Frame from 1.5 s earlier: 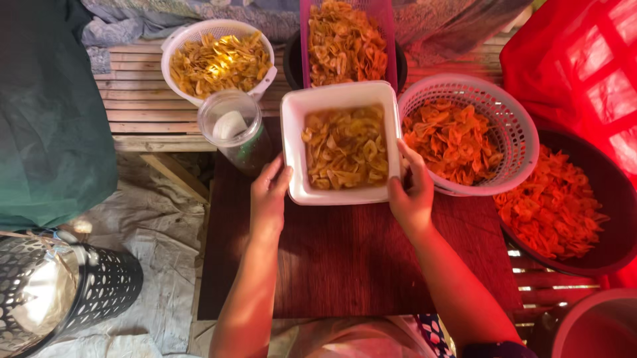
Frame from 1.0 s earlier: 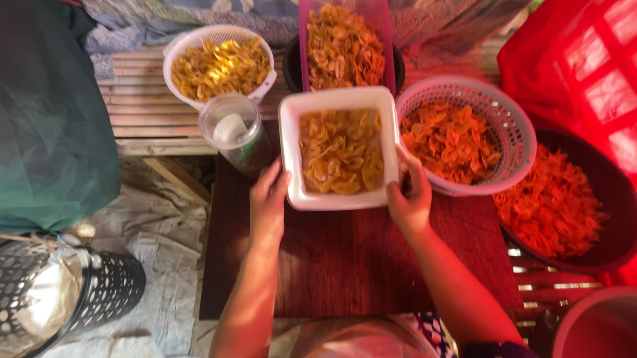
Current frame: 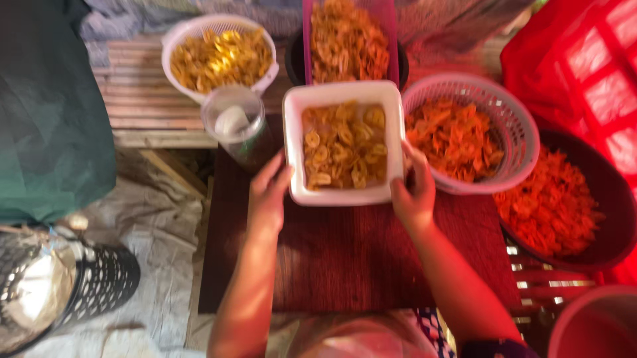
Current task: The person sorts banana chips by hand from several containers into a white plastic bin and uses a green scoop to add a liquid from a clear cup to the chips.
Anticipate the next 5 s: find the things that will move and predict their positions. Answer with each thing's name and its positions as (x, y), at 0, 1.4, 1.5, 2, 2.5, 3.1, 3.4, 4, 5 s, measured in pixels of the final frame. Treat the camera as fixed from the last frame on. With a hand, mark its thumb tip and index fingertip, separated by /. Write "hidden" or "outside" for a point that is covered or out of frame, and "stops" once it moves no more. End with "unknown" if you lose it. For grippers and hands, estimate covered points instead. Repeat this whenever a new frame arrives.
white square plastic tub of banana chips: (344, 143) (339, 161) (339, 142) (341, 143) (342, 145) (340, 161) (338, 155) (341, 138) (342, 140)
right hand: (396, 173)/(399, 138) (394, 180)/(394, 147) (395, 174)/(398, 140) (395, 174)/(400, 140) (398, 177)/(403, 144) (394, 185)/(394, 153) (393, 182)/(397, 148) (395, 173)/(402, 138) (399, 172)/(404, 137)

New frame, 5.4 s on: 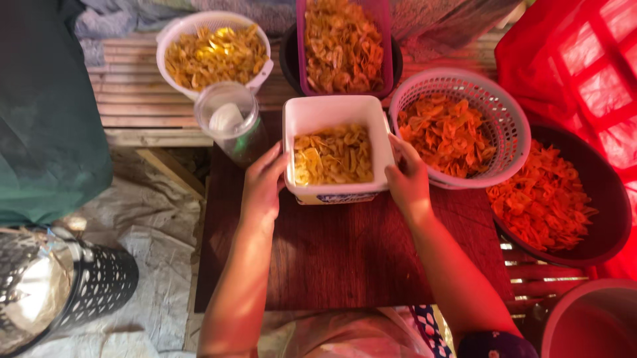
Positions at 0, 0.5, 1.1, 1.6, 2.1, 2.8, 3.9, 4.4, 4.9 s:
white square plastic tub of banana chips: (336, 149) (338, 144) (340, 125) (335, 131) (338, 133) (340, 137) (341, 140) (342, 132) (343, 128)
right hand: (389, 169)/(392, 137) (392, 173)/(396, 140) (394, 160)/(400, 124) (392, 162)/(395, 128) (390, 163)/(393, 129) (391, 163)/(392, 129) (395, 165)/(397, 131) (396, 161)/(401, 129) (399, 158)/(402, 124)

